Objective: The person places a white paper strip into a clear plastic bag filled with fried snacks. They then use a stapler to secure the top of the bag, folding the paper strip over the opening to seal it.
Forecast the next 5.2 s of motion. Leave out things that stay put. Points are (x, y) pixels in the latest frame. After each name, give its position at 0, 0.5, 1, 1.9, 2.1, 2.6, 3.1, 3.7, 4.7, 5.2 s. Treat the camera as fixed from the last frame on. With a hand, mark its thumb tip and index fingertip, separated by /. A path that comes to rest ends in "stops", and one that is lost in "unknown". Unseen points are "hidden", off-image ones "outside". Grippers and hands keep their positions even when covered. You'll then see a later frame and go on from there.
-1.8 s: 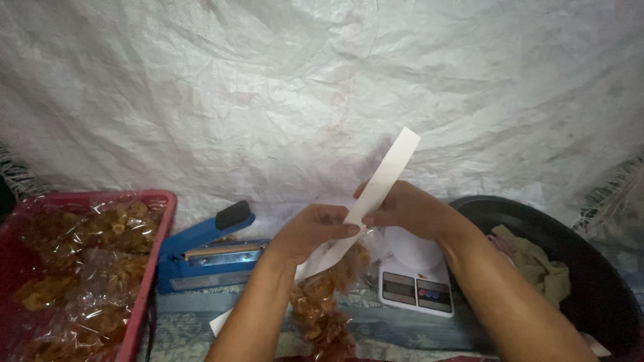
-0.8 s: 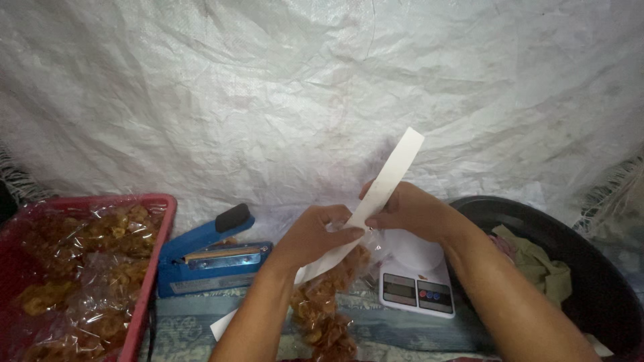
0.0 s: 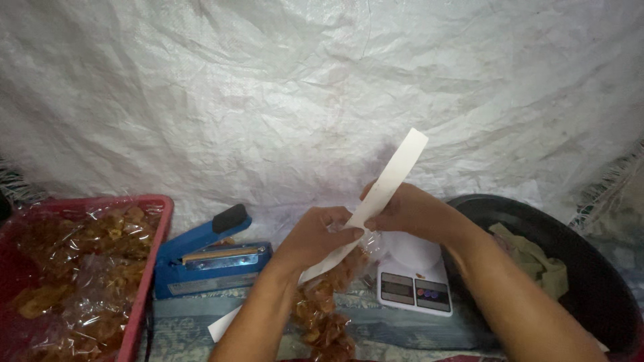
white paper strip with attached snack bags: (334, 271) (335, 273) (333, 274) (334, 270) (344, 275) (338, 263) (329, 245) (328, 251) stops
left hand: (360, 234)/(359, 231) (361, 235)/(361, 229) (363, 234)/(362, 229) (364, 226)/(354, 200) (375, 228)/(359, 199) (341, 205)/(340, 198) (317, 196)/(328, 191) (328, 207)/(328, 199) (338, 213)/(334, 210) (333, 212)/(333, 205)
right hand: (371, 227)/(363, 202) (371, 227)/(364, 201) (374, 229)/(366, 216) (376, 220)/(368, 207) (376, 198)/(369, 190) (356, 187)/(354, 174) (335, 176)/(333, 168) (338, 184)/(336, 178) (348, 194)/(345, 190) (340, 188)/(336, 182)

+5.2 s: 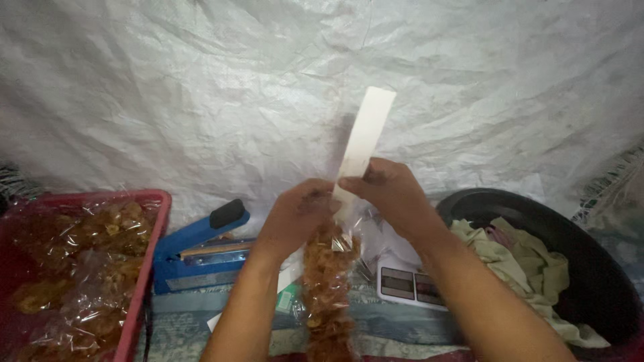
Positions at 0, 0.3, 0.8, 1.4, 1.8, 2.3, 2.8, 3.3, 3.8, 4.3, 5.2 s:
white paper strip with attached snack bags: (331, 249) (322, 248) (335, 298) (322, 265) (317, 274) stops
left hand: (336, 206)/(337, 199) (320, 193)/(321, 194) (357, 213)/(355, 211) (345, 214)/(339, 187) (346, 231)/(346, 225) (348, 239)/(346, 237) (349, 242)/(348, 237) (346, 238)/(342, 230) (350, 239)/(347, 238) (351, 241)/(347, 236) (352, 235)/(348, 236)
right hand: (344, 182)/(340, 177) (361, 174)/(347, 174) (361, 210)/(357, 209) (359, 216)/(355, 215) (359, 226)/(355, 225) (360, 238)/(357, 235) (360, 240)/(356, 235) (360, 237)/(357, 231) (360, 238)/(357, 232) (359, 238)/(357, 229) (357, 233)/(355, 226)

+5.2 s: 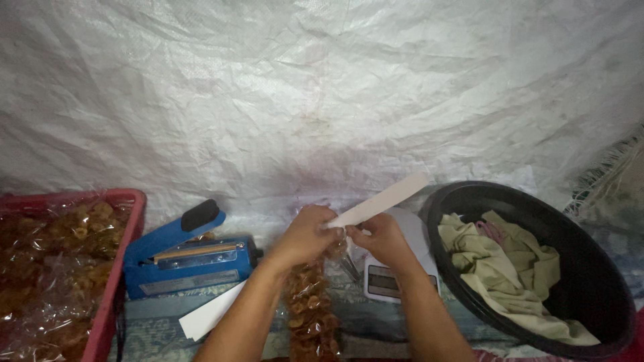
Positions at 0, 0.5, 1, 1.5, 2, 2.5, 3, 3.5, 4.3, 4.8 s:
white paper strip with attached snack bags: (308, 278) (310, 282) (327, 259) (312, 247) (314, 253) (318, 287) (322, 272) (323, 268) stops
small clear bag of fried snacks: hidden hidden hidden hidden (61, 315) (86, 254) (328, 214) stops
left hand: (343, 233)/(340, 234) (342, 258)/(347, 237) (330, 208)/(323, 205) (315, 176)/(314, 175) (311, 198)/(311, 200) (318, 180)/(317, 176) (320, 182)/(326, 177) (311, 178)/(322, 183) (319, 179)/(325, 180) (321, 179)/(326, 182)
right hand: (349, 230)/(347, 221) (351, 244)/(350, 230) (336, 183)/(347, 179) (325, 176)/(341, 144) (87, 331)/(47, 318) (130, 214)/(125, 205) (333, 177)/(337, 172) (332, 177)/(339, 175) (342, 178)/(345, 166) (338, 181)/(337, 178)

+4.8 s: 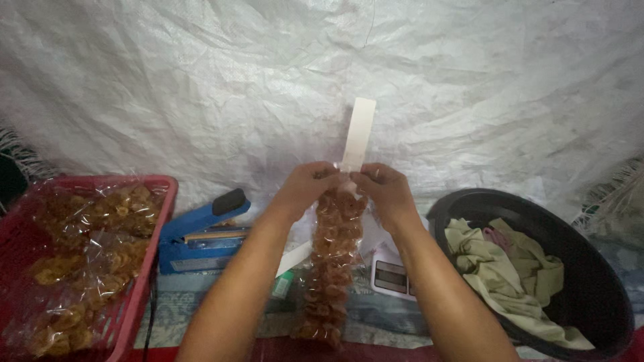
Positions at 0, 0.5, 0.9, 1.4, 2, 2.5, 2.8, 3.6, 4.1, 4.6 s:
white paper strip with attached snack bags: (333, 253) (331, 245) (329, 255) (329, 261) (326, 260) (326, 260) (325, 260) (326, 265) stops
small clear bag of fried snacks: (341, 202) (342, 189) (333, 207) (334, 219) (336, 221) (336, 222) (336, 224) (341, 228) stops
small metal stapler: hidden hidden (361, 252) (395, 181) (366, 189) (364, 191) (364, 192) (372, 199) stops
left hand: (339, 173)/(343, 177) (344, 157)/(344, 159) (335, 173)/(331, 174) (335, 185)/(333, 186) (339, 190)/(339, 191) (341, 193)/(343, 193) (341, 192)/(342, 192) (347, 204)/(353, 179) stops
right hand: (355, 177)/(354, 174) (359, 175)/(357, 175) (348, 248)/(356, 239) (403, 168)/(390, 157) (347, 199)/(350, 183) (346, 198)/(344, 183) (347, 200)/(349, 186) (354, 211)/(359, 199) stops

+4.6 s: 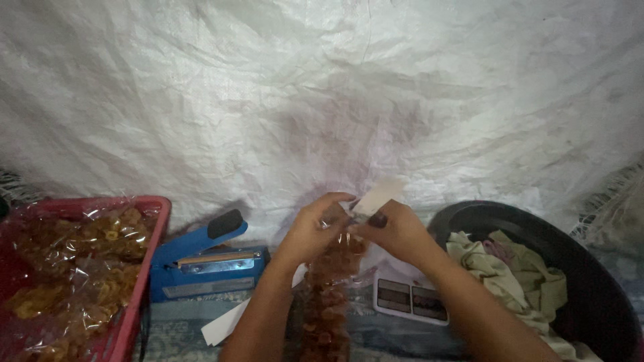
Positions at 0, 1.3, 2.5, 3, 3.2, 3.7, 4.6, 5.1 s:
small clear bag of fried snacks: (342, 251) (341, 251) (352, 270) (356, 249) (355, 247) (350, 253) hidden hidden
small metal stapler: (373, 219) (372, 309) (375, 323) stops
left hand: (345, 225)/(354, 199) (347, 218)/(349, 208) (354, 256)/(369, 237) (354, 225)/(354, 210) (354, 223)/(347, 239) (335, 198)/(350, 218) (349, 211)/(357, 228) (347, 209)/(356, 222)
right hand: (354, 229)/(359, 214) (364, 317)/(372, 310) (363, 249)/(368, 248) (377, 208)/(376, 202) (376, 202)/(376, 196) (363, 228)/(357, 213) (360, 224)/(355, 219) (357, 218)/(350, 222)

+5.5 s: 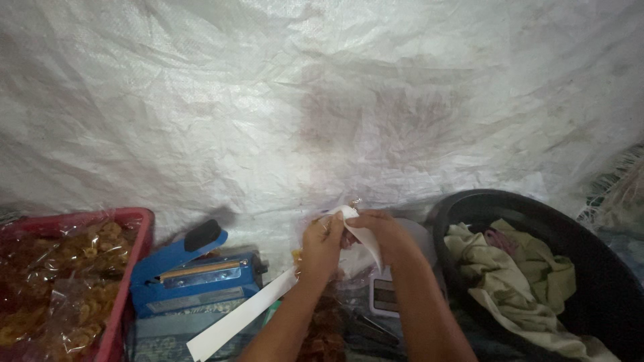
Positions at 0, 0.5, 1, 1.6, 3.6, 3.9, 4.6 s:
white paper strip with attached snack bags: (328, 302) (330, 304) (330, 304) (319, 292) (318, 152) (338, 155) (337, 183)
small clear bag of fried snacks: hidden hidden hidden (342, 244) hidden hidden (352, 136)
left hand: (339, 215)/(349, 228) (342, 218)/(351, 230) (341, 216)/(350, 229) (324, 207)/(327, 225) unknown
right hand: (350, 222)/(348, 226) (351, 220)/(346, 228) (350, 218)/(346, 224) (362, 214)/(358, 206) (341, 289)/(334, 261) (343, 276)/(339, 249) (345, 251)/(342, 220)

